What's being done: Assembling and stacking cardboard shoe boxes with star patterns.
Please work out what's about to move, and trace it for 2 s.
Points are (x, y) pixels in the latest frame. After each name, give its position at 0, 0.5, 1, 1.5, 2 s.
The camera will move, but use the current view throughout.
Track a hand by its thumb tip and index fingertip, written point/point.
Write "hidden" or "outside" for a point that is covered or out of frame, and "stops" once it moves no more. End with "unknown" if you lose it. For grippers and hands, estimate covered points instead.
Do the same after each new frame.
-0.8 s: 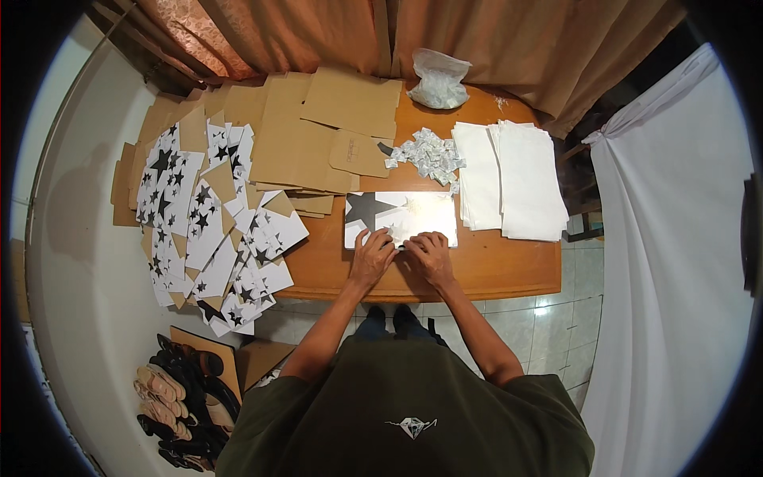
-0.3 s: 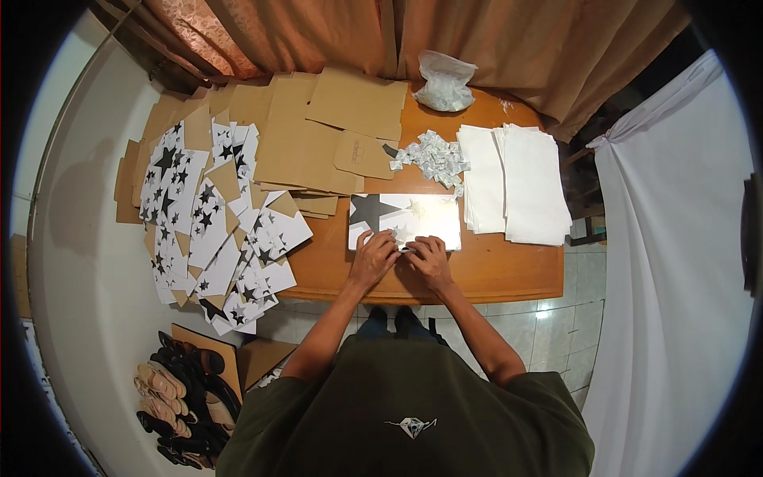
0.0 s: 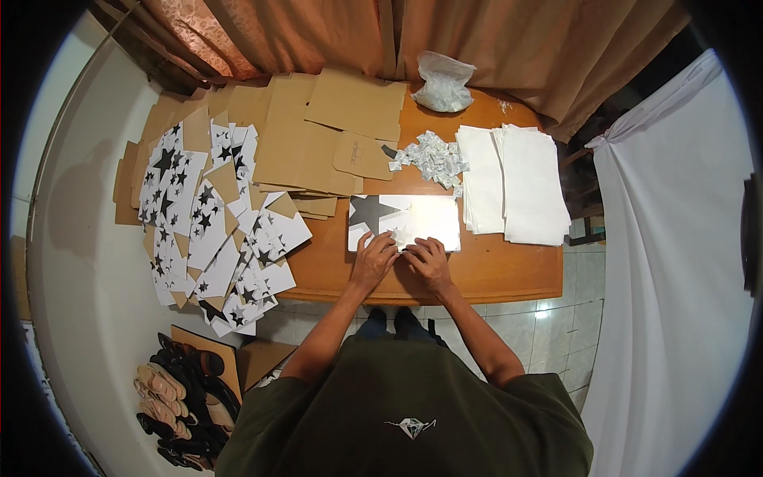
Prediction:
left hand: (397, 255)/(395, 250) (398, 253)/(395, 249) (400, 259)/(404, 240) (381, 236)/(394, 220) (377, 223)/(364, 203)
right hand: (412, 262)/(406, 252) (412, 255)/(412, 246) (432, 221)/(441, 204) (460, 214)/(451, 206) (457, 225)/(455, 208)

